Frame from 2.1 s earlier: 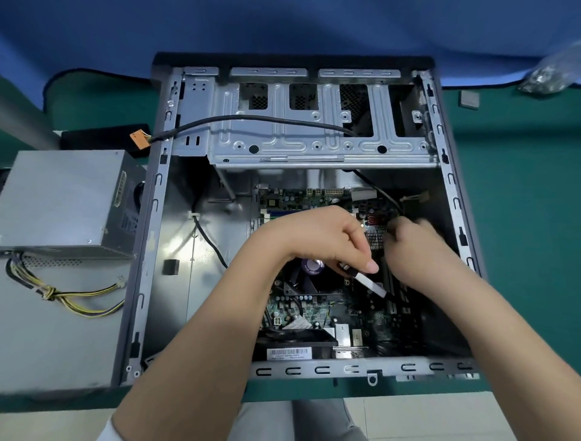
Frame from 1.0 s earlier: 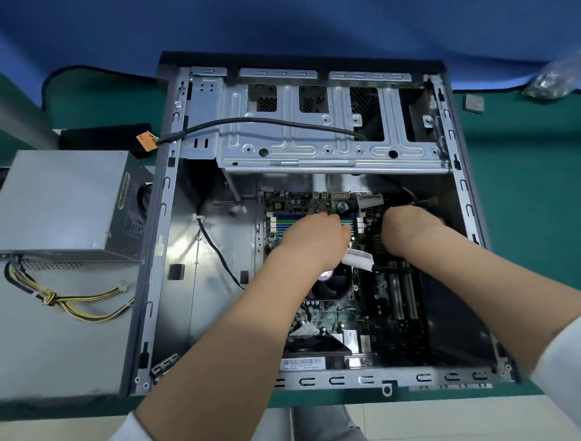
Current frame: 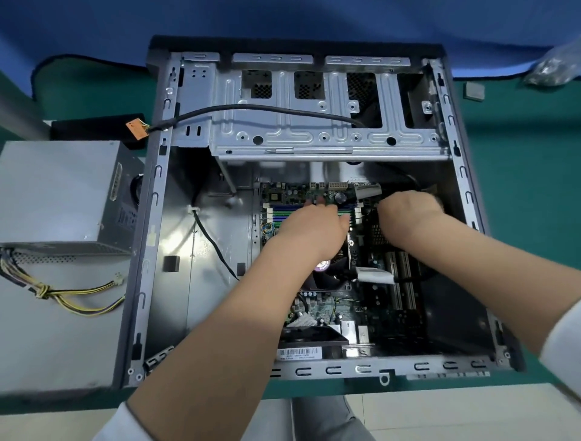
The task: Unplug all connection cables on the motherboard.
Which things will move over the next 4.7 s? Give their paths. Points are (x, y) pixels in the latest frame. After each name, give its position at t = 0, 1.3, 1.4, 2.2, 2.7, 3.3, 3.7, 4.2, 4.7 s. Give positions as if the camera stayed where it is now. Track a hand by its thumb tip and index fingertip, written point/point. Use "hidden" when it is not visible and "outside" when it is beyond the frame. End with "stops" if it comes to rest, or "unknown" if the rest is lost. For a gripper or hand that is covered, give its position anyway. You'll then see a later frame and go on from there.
black SATA cable with white label: (409, 279) (406, 283) (401, 285) (395, 291) (376, 298) (394, 284) (385, 292) (386, 293) (398, 288)
right hand: (397, 214)/(391, 214) (399, 215)/(394, 213) (398, 216)/(393, 213) (398, 218)/(392, 217) (388, 226)/(382, 223) (393, 219)/(388, 214) (391, 224)/(384, 220) (388, 223)/(382, 218) (396, 216)/(390, 215)

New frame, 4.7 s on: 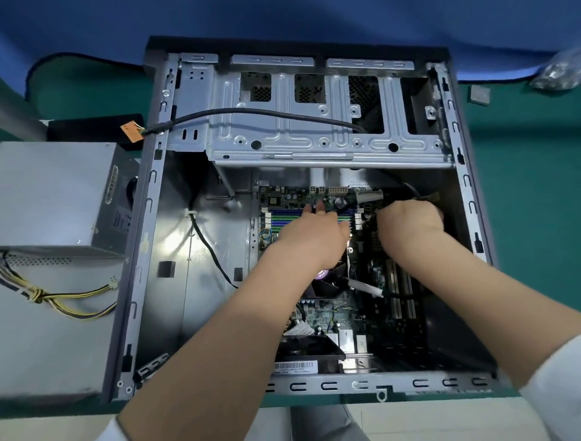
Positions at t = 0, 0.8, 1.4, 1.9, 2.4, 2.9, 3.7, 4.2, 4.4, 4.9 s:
black SATA cable with white label: (398, 296) (403, 299) (375, 302) (394, 292) (416, 290) (423, 332) (329, 165) (210, 148) (175, 155) (138, 176)
left hand: (341, 220)/(331, 211) (340, 221)/(331, 210) (339, 224)/(332, 210) (329, 235)/(336, 213) (320, 239)/(340, 213) (322, 238)/(342, 214) (229, 11)/(332, 81) (196, 97)/(232, 122) (175, 112)/(191, 141) (127, 109)/(162, 100)
right hand: (397, 223)/(390, 221) (400, 225)/(394, 227) (388, 238)/(384, 233) (393, 223)/(389, 219) (404, 225)/(400, 221) (387, 233)/(378, 236) (468, 57)/(463, 73) (178, 191)/(189, 152) (139, 210)/(224, 154) (162, 164)/(179, 144)

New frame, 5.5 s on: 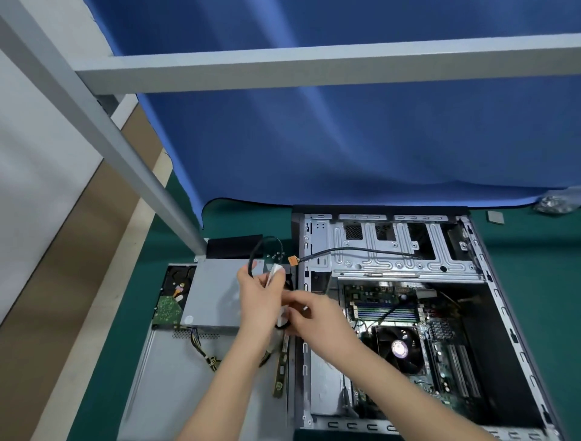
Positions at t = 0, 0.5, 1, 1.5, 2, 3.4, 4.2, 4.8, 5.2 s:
black SATA cable with white label: (271, 268) (283, 283) (289, 292) (278, 288) (278, 288) hidden hidden hidden hidden
black cable with yellow connector: hidden hidden hidden hidden (441, 293) (449, 292) (406, 309) stops
left hand: (278, 267)/(257, 261) (280, 297)/(266, 283) (263, 301)/(267, 277) (259, 290)/(259, 278) (261, 312)/(264, 306) (450, 330)/(456, 316) (444, 311)/(442, 311) (446, 315)/(445, 315) (446, 316)/(444, 320)
right hand: (288, 308)/(268, 297) (348, 273)/(348, 269) (351, 282)/(349, 272) (395, 298)/(383, 282) (455, 310)/(439, 307) (487, 291)/(498, 270) (494, 289)/(491, 269) stops

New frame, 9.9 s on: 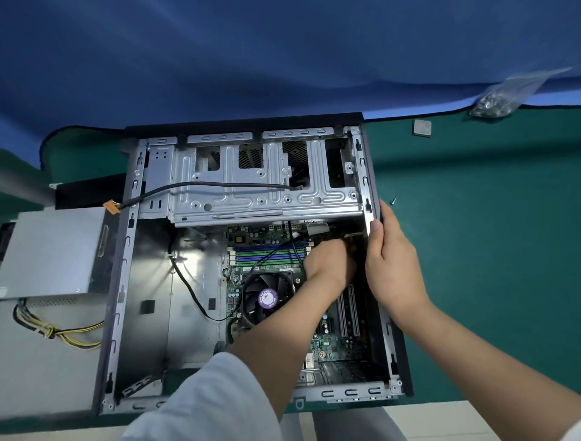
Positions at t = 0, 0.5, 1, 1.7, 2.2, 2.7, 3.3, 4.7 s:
black cable with yellow connector: (296, 250) (294, 248) (302, 251) (309, 253) (310, 249) (311, 253) (310, 253) (307, 247)
left hand: (341, 253)/(339, 262) (341, 256)/(343, 253) (291, 292)/(272, 250) (286, 332)/(280, 254) (284, 330)/(279, 253) (285, 329)/(279, 252) (285, 329)/(279, 253) (282, 325)/(278, 253)
right hand: (375, 221)/(372, 195) (374, 220)/(371, 194) (335, 292)/(319, 250) (349, 252)/(348, 252) (351, 249)/(348, 246) (351, 253)/(349, 250) (351, 255)/(352, 255) (350, 249)/(345, 247)

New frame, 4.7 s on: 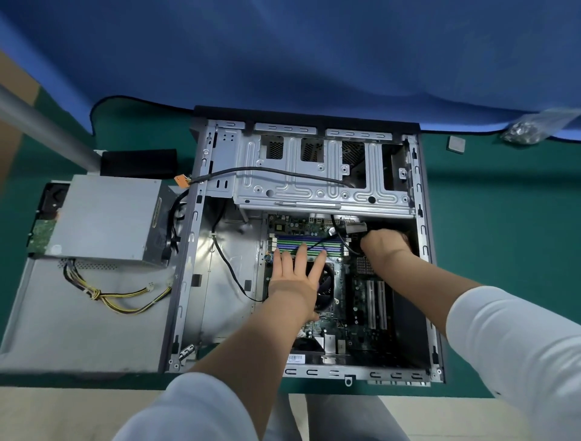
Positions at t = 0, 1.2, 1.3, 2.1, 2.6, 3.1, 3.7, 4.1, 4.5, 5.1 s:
black cable with yellow connector: (344, 243) (345, 242) (346, 242) (345, 240) (345, 242) (347, 231) (336, 243) (334, 240) (333, 241) (368, 256)
left hand: (317, 312)/(319, 245) (317, 312)/(319, 245) (318, 312)/(320, 245) (318, 311)/(319, 244) (318, 312)/(319, 244) (362, 294)/(341, 237) (366, 248)/(373, 251) (378, 244)/(378, 252) (374, 241)/(378, 248) (383, 260)/(384, 258)
right hand: (385, 249)/(378, 247) (384, 252)/(379, 251) (385, 253)/(378, 254) (384, 251)/(377, 249) (384, 255)/(377, 256) (405, 245)/(391, 232) (428, 231)/(429, 208) (428, 230)/(426, 207) (429, 231)/(427, 207) (426, 234)/(432, 208)

